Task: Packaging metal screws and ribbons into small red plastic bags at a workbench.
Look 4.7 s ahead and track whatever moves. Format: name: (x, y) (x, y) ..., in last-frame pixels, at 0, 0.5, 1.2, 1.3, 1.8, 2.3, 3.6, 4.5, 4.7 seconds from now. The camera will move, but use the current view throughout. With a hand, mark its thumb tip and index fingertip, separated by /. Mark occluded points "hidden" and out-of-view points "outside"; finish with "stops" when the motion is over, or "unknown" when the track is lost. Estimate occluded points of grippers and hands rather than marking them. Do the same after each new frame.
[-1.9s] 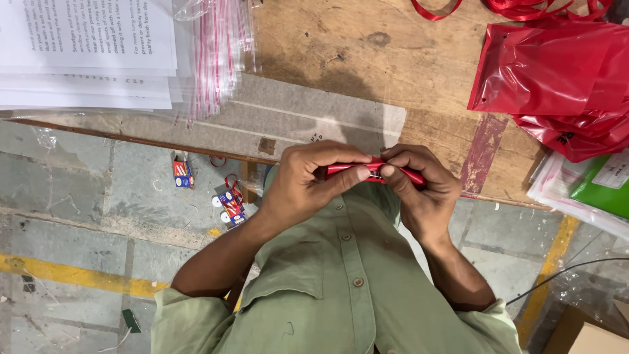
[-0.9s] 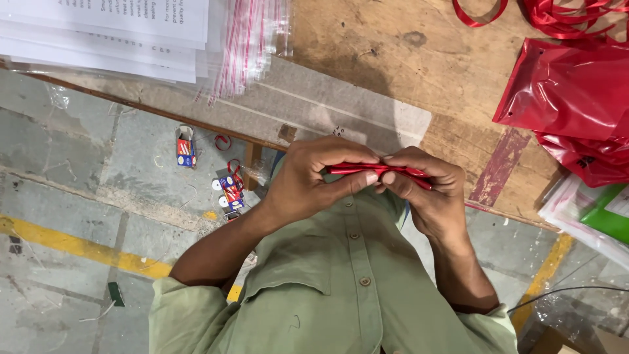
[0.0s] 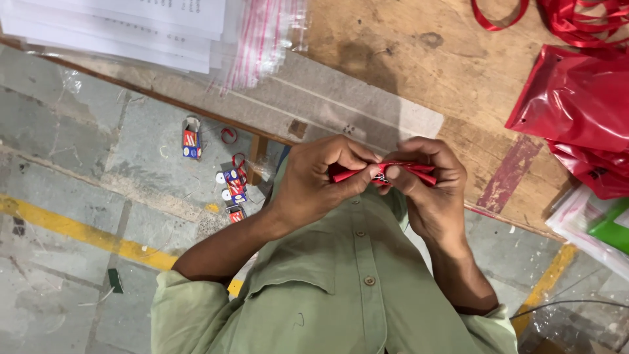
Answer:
rolled red plastic bag with black lettering: (382, 173) (370, 177) (355, 192) (346, 195) (316, 210) (314, 220) (180, 234) (365, 175) (368, 146)
long red satin ribbon: hidden hidden (118, 123) (118, 123) (118, 123) (118, 123) (175, 77) (313, 133) (393, 173)
left hand: (373, 173)/(359, 171) (351, 174)/(331, 174) (331, 199)/(340, 185) (323, 203)/(331, 188) (294, 233)/(292, 203) (290, 241)/(284, 218) (179, 246)/(174, 234) (343, 174)/(354, 165) (343, 147)/(353, 137)
right hand: (395, 171)/(402, 155) (395, 186)/(394, 168) (374, 185)/(368, 176) (363, 189)/(357, 179) (332, 221)/(332, 209) (331, 231)/(334, 220) (184, 86)/(190, 78) (378, 205)/(374, 192) (441, 207)/(439, 199)

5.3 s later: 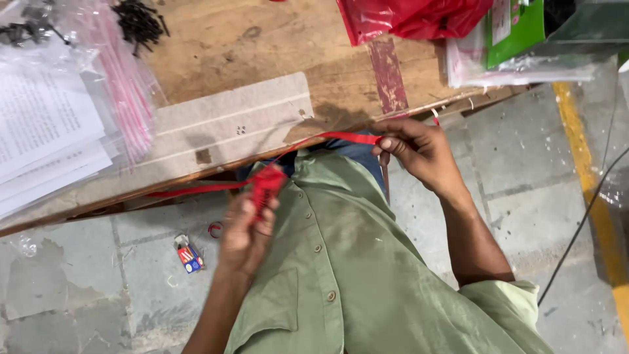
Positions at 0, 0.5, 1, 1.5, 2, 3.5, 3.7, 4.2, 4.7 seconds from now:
rolled red plastic bag with black lettering: (262, 194) (334, 151) (338, 149) (340, 171) (316, 164) (302, 101) (303, 100) (300, 88) (301, 100)
long red satin ribbon: (300, 147) (245, 190) (256, 181) (294, 160) (241, 196) (242, 149) (227, 156) (209, 195) (219, 197)
left hand: (247, 205)/(252, 199) (319, 162)/(323, 149) (333, 154)/(330, 141) (332, 181)/(332, 165) (327, 163)/(328, 154) (295, 132)/(294, 120) (300, 143)/(294, 133) (299, 105)/(301, 95) (299, 110)/(296, 105)
right hand: (380, 142)/(373, 132) (360, 154)/(354, 149) (380, 173)/(369, 163) (353, 138)/(344, 135) (345, 169)/(331, 161) (311, 97)/(317, 89) stops

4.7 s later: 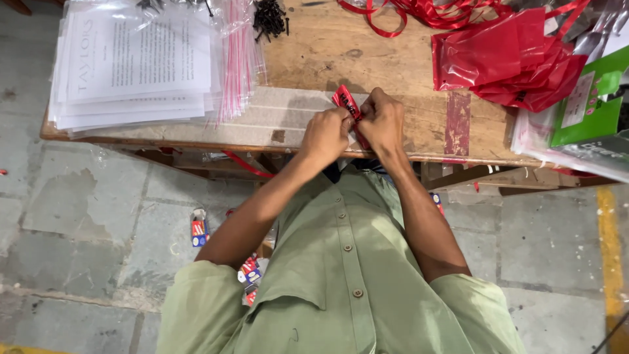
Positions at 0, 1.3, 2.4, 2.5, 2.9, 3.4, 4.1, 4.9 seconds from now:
rolled red plastic bag with black lettering: (352, 113) (343, 123) (343, 109) (344, 110) (352, 110) (360, 112) (376, 129) (356, 83)
long red satin ribbon: (251, 168) (242, 167) (324, 145) (322, 146) (255, 172) (256, 173) (304, 148) (284, 136)
left hand: (346, 121)/(345, 116) (334, 121)/(331, 117) (336, 108)/(341, 113) (337, 109)/(342, 114) (350, 120)/(348, 119) (356, 124)/(355, 123) (361, 121)/(372, 118) (357, 98)/(364, 84)
right hand: (365, 112)/(371, 108) (363, 114)/(359, 108) (363, 111)/(355, 104) (366, 102)/(363, 102) (368, 100)/(366, 102) (383, 103)/(378, 100) (389, 114)/(393, 116) (369, 103)/(368, 88)

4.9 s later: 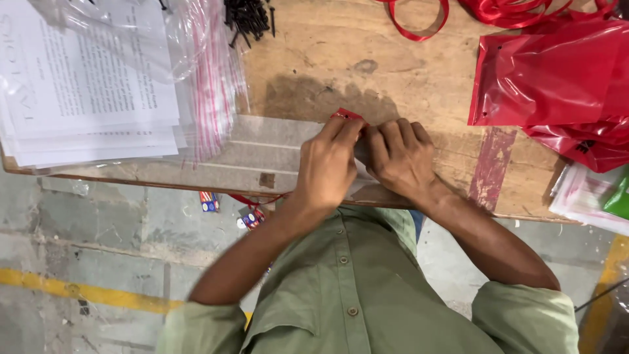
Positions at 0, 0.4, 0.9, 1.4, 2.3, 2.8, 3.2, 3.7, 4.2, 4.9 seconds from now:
rolled red plastic bag with black lettering: (354, 120) (360, 127) (361, 138) (348, 132) (342, 153) (348, 155) (347, 145) (347, 132) (345, 145) (350, 145)
long red satin ribbon: (258, 202) (278, 194) (303, 184) (328, 174) hidden hidden (326, 209) (302, 201) (298, 199) (302, 196)
left hand: (353, 145)/(363, 128) (359, 146)/(359, 137) (356, 150)/(359, 149) (334, 132)/(344, 130) (338, 158)/(337, 144) (339, 158)/(339, 148) (350, 159)/(347, 143) (339, 144)/(349, 145) (335, 143)/(343, 145) (341, 144)/(351, 145)
right hand: (368, 144)/(369, 128) (374, 135)/(375, 132) (382, 131)/(376, 131) (365, 135)/(357, 131) (353, 134)/(334, 133) (357, 144)/(342, 138) (357, 159)/(345, 126) (358, 161)/(352, 145) (360, 142)/(360, 134) (359, 145)/(358, 140)

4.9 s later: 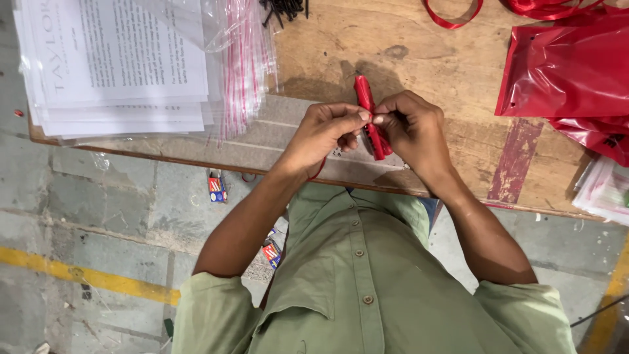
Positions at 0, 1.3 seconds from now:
long red satin ribbon: (320, 168) (368, 127)
left hand: (362, 116)/(371, 119) (359, 129)/(369, 126)

